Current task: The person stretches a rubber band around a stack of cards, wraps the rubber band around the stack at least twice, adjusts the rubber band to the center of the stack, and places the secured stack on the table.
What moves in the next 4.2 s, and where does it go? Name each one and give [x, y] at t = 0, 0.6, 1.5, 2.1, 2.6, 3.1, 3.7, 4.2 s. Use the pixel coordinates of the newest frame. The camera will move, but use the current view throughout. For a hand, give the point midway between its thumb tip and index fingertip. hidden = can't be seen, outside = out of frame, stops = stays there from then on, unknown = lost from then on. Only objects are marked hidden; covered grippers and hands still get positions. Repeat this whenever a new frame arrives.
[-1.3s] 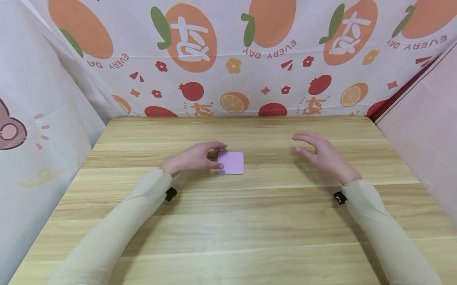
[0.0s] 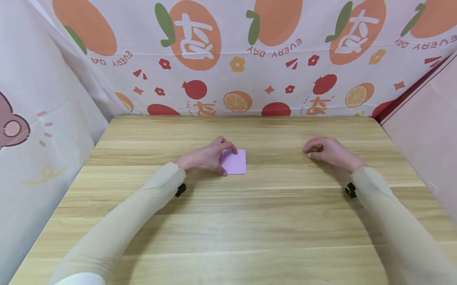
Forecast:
stack of pink cards: [233, 162] [233, 162] [232, 158] [233, 151] [235, 150] [238, 148] [243, 149] [247, 151]
thin tan rubber band: [313, 158] [313, 158] [305, 156] [298, 148] [293, 144] [290, 146] [270, 144] [264, 144]
left hand: [219, 165] [217, 164] [214, 157] [214, 150] [216, 149] [220, 146] [226, 147] [230, 149]
right hand: [295, 154] [296, 155] [293, 154] [286, 145] [283, 142] [275, 143] [257, 141] [248, 143]

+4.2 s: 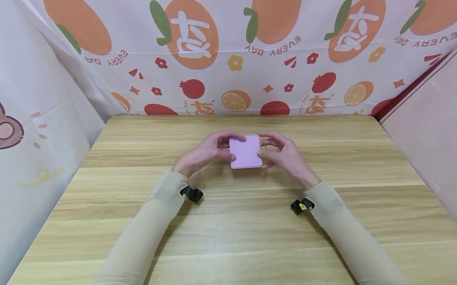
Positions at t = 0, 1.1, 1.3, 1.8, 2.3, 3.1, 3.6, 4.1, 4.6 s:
stack of pink cards: [246, 151] [250, 151] [251, 153] [253, 151] [249, 150] [237, 133] [230, 133] [235, 136] [234, 137]
thin tan rubber band: [262, 145] [263, 145] [261, 145] [262, 144] [260, 144] [249, 142] [239, 139] [248, 133] [245, 138]
left hand: [228, 149] [226, 150] [226, 151] [229, 151] [226, 151] [212, 137] [208, 139] [213, 141] [212, 141]
right hand: [247, 143] [250, 143] [249, 144] [250, 144] [248, 145] [238, 168] [229, 159] [243, 139] [244, 143]

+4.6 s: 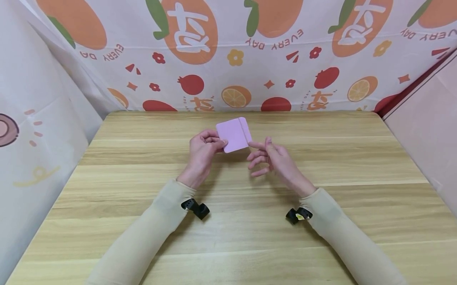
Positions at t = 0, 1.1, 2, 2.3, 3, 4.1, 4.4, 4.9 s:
stack of pink cards: [234, 135] [245, 140] [242, 139] [244, 144] [249, 150] [239, 134] stops
thin tan rubber band: [246, 136] [255, 141] [267, 148] [264, 148] [261, 142] [249, 141] [242, 140] [249, 133]
left hand: [212, 139] [220, 144] [218, 143] [219, 146] [224, 151] [214, 139] stops
right hand: [244, 141] [248, 145] [253, 139] [252, 135] [245, 141] [236, 168] [230, 170] [240, 140]

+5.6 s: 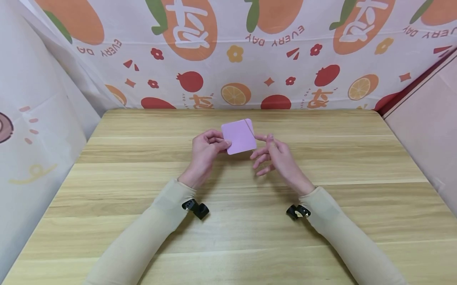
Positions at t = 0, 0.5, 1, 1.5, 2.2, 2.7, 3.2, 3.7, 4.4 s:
stack of pink cards: [239, 136] [234, 131] [239, 136] [251, 154] [232, 127] [233, 129] [235, 131] [243, 134] [250, 153]
thin tan rubber band: [252, 131] [265, 148] [266, 148] [271, 144] [241, 136] [246, 130] [243, 132] [250, 138] [256, 159]
left hand: [216, 140] [211, 137] [214, 139] [227, 152] [209, 134] [211, 135] [212, 137] [218, 138] [224, 151]
right hand: [247, 134] [248, 137] [239, 148] [246, 147] [231, 165] [241, 132] [241, 136] [247, 143] [242, 145]

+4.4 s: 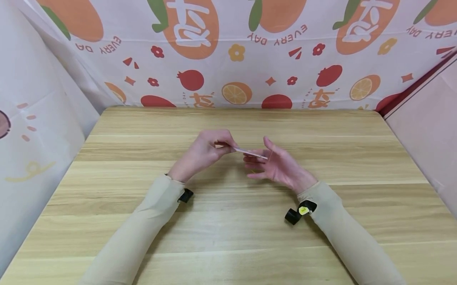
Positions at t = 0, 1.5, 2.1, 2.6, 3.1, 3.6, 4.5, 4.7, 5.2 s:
stack of pink cards: [251, 154] [253, 150] [252, 149] [249, 146] [245, 140] [241, 135] [241, 140] [245, 144] [253, 153]
thin tan rubber band: [257, 159] [265, 159] [261, 157] [259, 154] [261, 140] [254, 136] [251, 140] [255, 145] [262, 154]
left hand: [224, 151] [227, 151] [225, 149] [223, 145] [218, 140] [216, 137] [217, 141] [221, 145] [229, 154]
right hand: [243, 145] [244, 148] [249, 150] [249, 145] [254, 135] [244, 144] [250, 136] [253, 134] [251, 138]

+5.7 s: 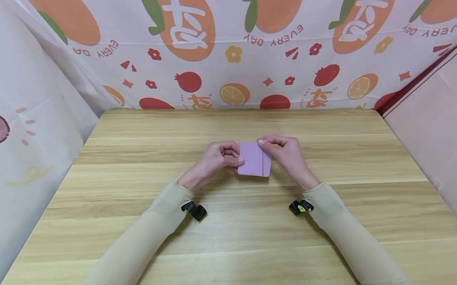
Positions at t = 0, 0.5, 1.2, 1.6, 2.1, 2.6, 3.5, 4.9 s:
stack of pink cards: [255, 159] [245, 144] [241, 138] [242, 139] [245, 140] [247, 144] [254, 159] [242, 141]
thin tan rubber band: [263, 160] [252, 143] [248, 137] [249, 138] [250, 139] [252, 144] [258, 159] [245, 140]
left hand: [231, 160] [221, 145] [217, 141] [218, 142] [221, 143] [223, 147] [231, 155] [217, 139]
right hand: [248, 142] [246, 141] [241, 153] [239, 154] [237, 156] [242, 144] [246, 142] [235, 155]

